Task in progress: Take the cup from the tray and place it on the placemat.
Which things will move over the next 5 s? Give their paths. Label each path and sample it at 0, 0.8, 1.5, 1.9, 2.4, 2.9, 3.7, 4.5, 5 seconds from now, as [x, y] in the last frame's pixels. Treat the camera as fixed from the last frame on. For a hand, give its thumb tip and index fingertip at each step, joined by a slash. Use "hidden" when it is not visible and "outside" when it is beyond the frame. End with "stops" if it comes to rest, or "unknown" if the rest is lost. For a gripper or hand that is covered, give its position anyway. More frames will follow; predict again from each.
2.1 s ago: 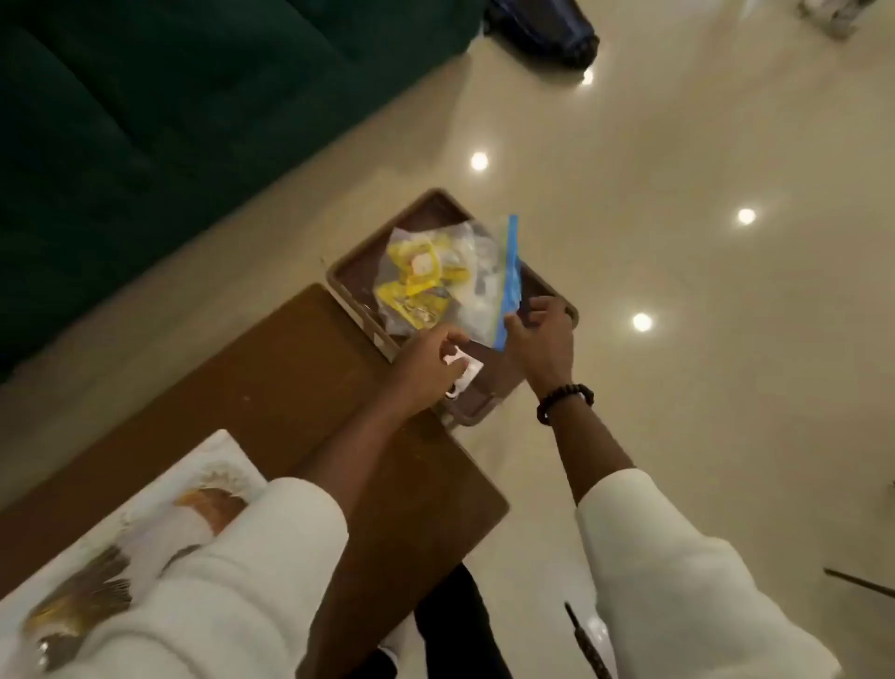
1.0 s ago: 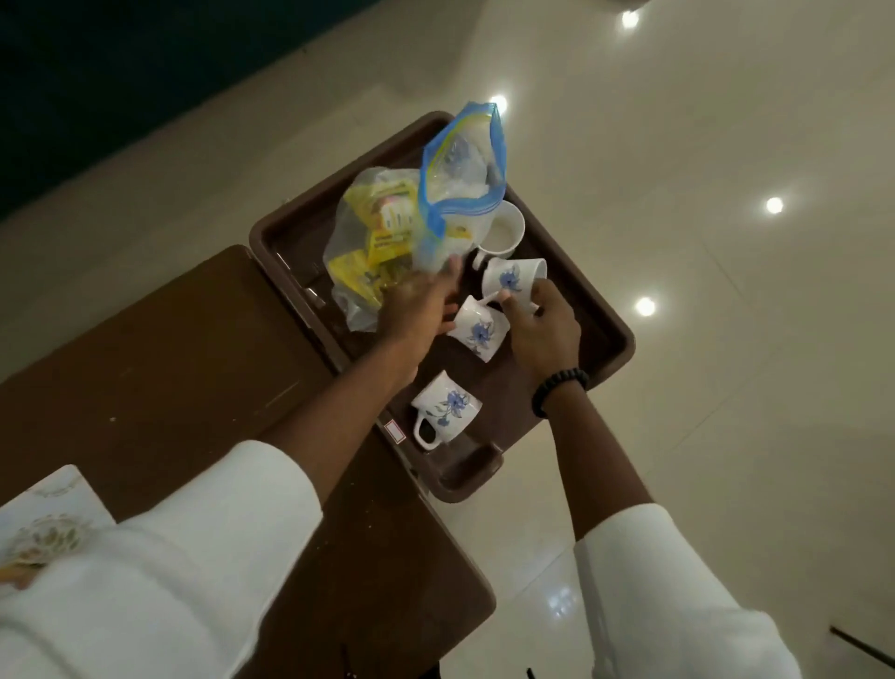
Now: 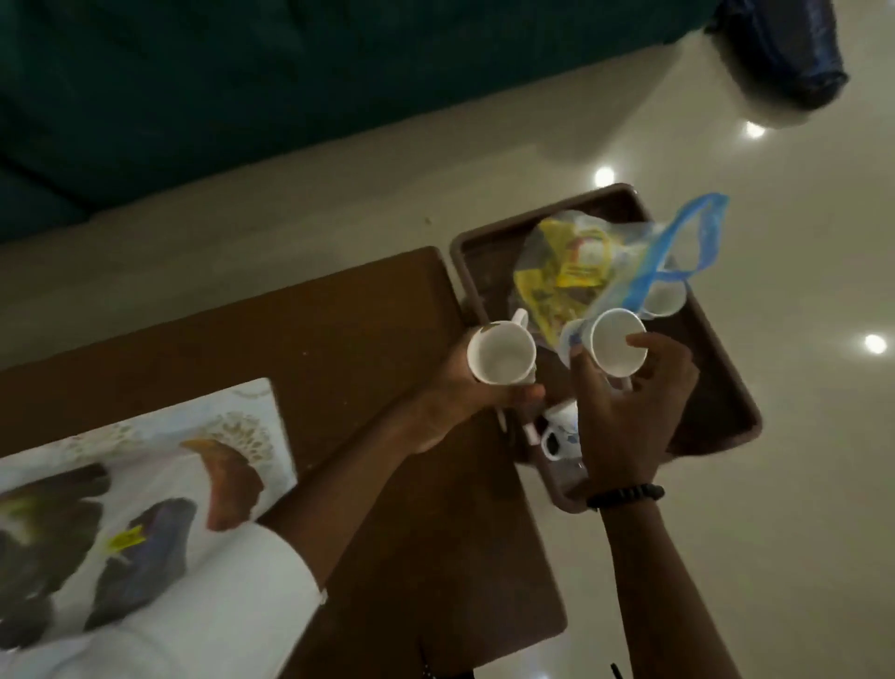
white cup with blue flowers: [502, 354] [45, 514] [101, 489] [113, 482] stops
white cup with blue flowers: [615, 343] [52, 515] [65, 518] [79, 512] hidden hidden hidden hidden [81, 510]
white cup with blue flowers: [565, 428] [565, 428] [565, 428] [565, 428] [565, 428] [565, 428] [581, 379] [83, 523] outside
white cup with blue flowers: [663, 293] [663, 293] [663, 293] [663, 293] [663, 293] [663, 293] [637, 335] [187, 485] [62, 590]
left hand: [535, 397]/[519, 343] [43, 532]/outside [84, 518]/[37, 484] [100, 516]/[44, 485] [111, 468]/[100, 417] [627, 480]/[618, 416] [613, 417]/[581, 359] [140, 542]/[95, 483] [37, 640]/[5, 581]
right hand: [581, 349]/[628, 344] [107, 524]/[33, 500] [115, 533]/[29, 475] [117, 527]/[52, 470] [116, 464]/[131, 385] [676, 408]/[695, 384] [608, 342]/[646, 318] [157, 503]/[220, 441] [71, 610]/[91, 538]

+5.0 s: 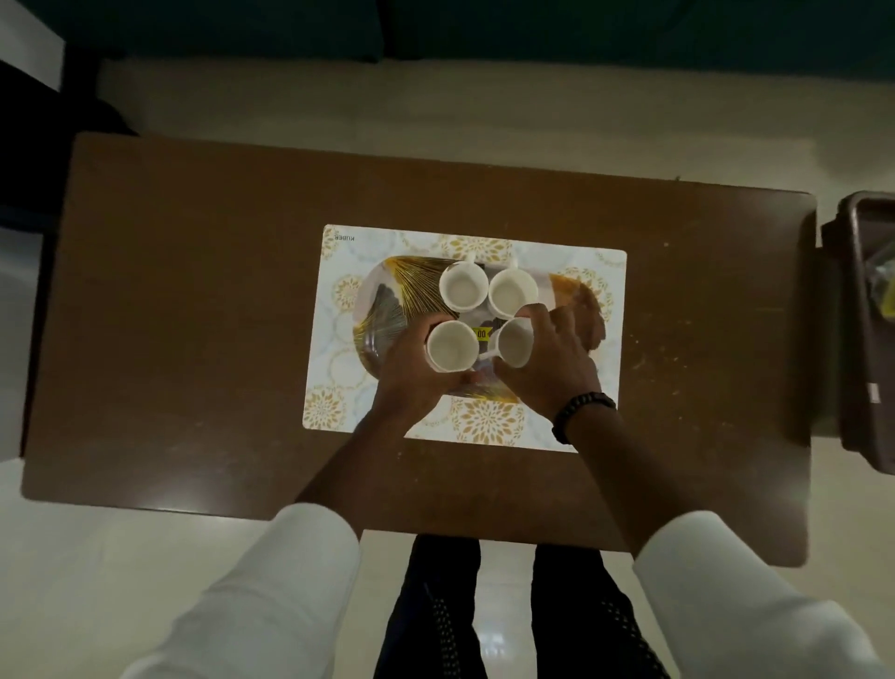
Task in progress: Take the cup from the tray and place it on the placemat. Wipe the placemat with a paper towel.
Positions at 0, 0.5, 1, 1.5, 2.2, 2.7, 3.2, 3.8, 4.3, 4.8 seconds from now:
clear zip bag with blue seal: [881, 284] [881, 284] [881, 284] [881, 284] outside [843, 298] [838, 308] outside outside outside
white paper towel: hidden hidden hidden hidden outside outside outside outside [780, 308] [637, 341]
left hand: [485, 372]/[452, 320] [464, 373]/[451, 316] [458, 371]/[456, 300] [568, 297]/[570, 270] outside outside outside outside [747, 303]/[718, 282] [600, 337]/[594, 326]
right hand: [492, 364]/[520, 316] [515, 369]/[496, 323] [506, 362]/[511, 308] [571, 319]/[595, 266] outside outside outside outside [765, 322]/[757, 303] [637, 349]/[647, 343]

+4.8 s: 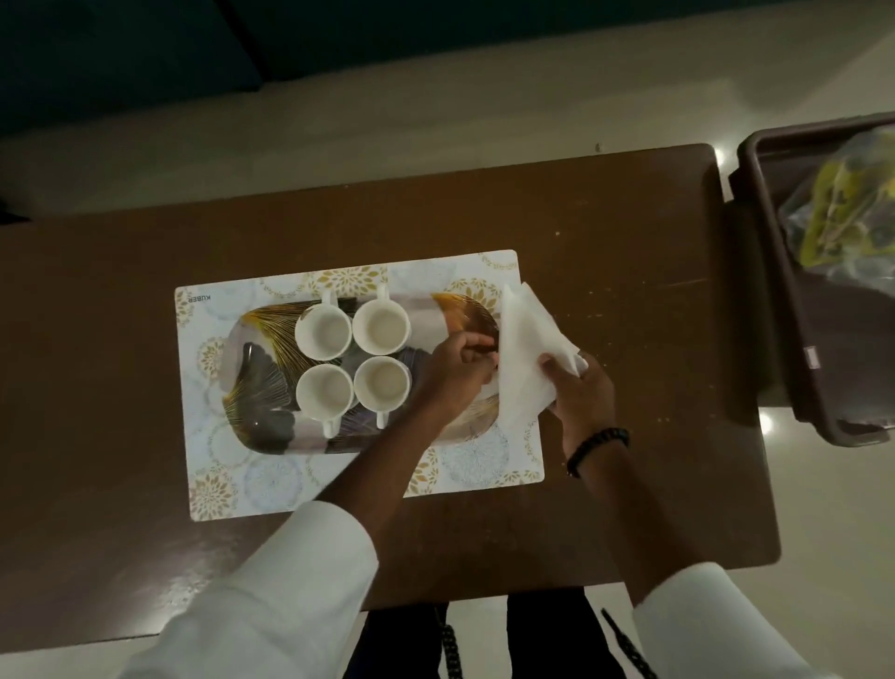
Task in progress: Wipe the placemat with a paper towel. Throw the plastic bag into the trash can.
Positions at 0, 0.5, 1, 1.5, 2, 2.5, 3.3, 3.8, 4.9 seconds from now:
clear zip bag with blue seal: [846, 217] [846, 217] [846, 217] [846, 217] [846, 217] [846, 217] [846, 217] [846, 217] [835, 244]
white paper towel: [530, 356] [516, 348] [479, 342] [483, 353] [496, 355] [510, 356] [478, 338] stops
left hand: [498, 354]/[492, 342] [498, 358]/[496, 343] [480, 363]/[477, 334] [466, 340]/[470, 314] [613, 276]/[616, 251] [510, 272]/[525, 264] [455, 350]/[460, 335] [461, 332]/[464, 316] outside
right hand: [543, 358]/[552, 350] [534, 349]/[544, 348] [484, 355]/[493, 351] [503, 336]/[519, 325] [701, 275]/[723, 252] [560, 326]/[558, 314] [487, 349]/[492, 322] [491, 324]/[501, 302] outside

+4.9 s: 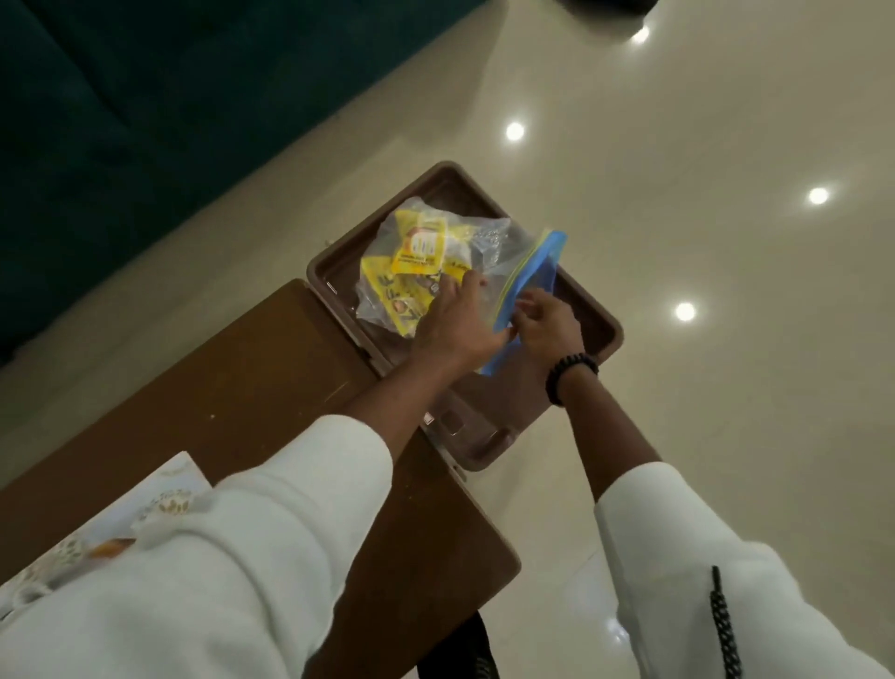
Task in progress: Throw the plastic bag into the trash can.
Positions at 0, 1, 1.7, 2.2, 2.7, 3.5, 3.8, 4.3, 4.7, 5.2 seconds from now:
clear zip bag with blue seal: [459, 276] [427, 272] [348, 293] [286, 310] [298, 308] hidden hidden hidden hidden outside
yellow Zoff snack bag: [427, 245] [410, 250] [398, 294] [460, 265] [460, 275] stops
yellow Zoff snack bag: [400, 295] [372, 281] [370, 339] [428, 302] [382, 351] stops
left hand: [512, 328]/[484, 282] [330, 260]/[322, 280] unknown
right hand: [516, 315]/[505, 305] [434, 276]/[446, 237] [412, 311]/[397, 285] [465, 300]/[472, 272] [307, 258]/[348, 204] unknown

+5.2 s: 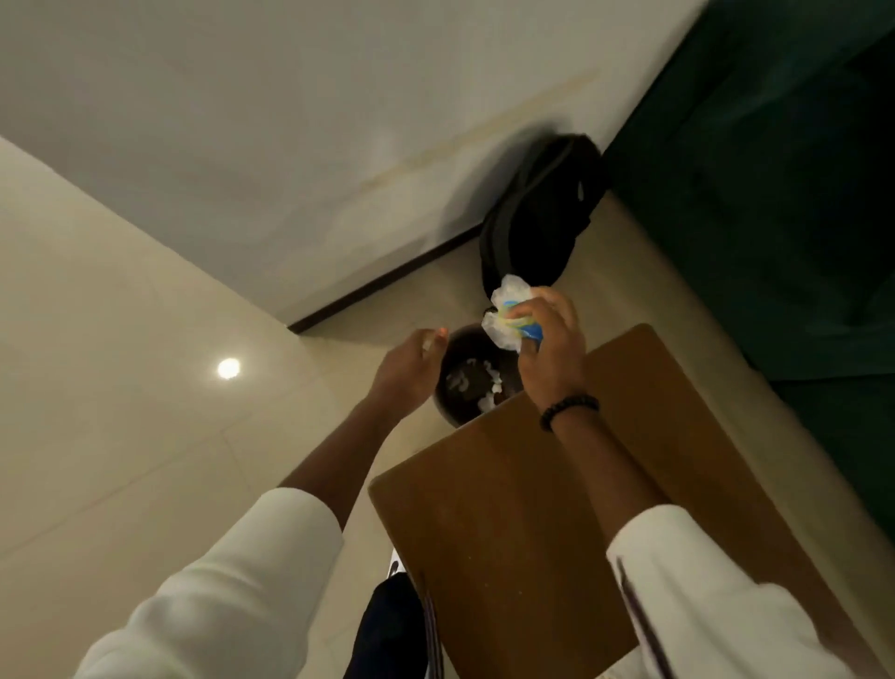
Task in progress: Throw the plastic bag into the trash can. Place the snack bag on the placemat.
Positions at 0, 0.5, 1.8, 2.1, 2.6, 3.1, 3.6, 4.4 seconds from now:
clear zip bag with blue seal: [513, 314] [469, 386] hidden hidden hidden hidden hidden hidden
left hand: [446, 327]/[442, 339] [450, 377]/[440, 360] unknown
right hand: [532, 344]/[516, 318] [467, 366]/[474, 333] unknown

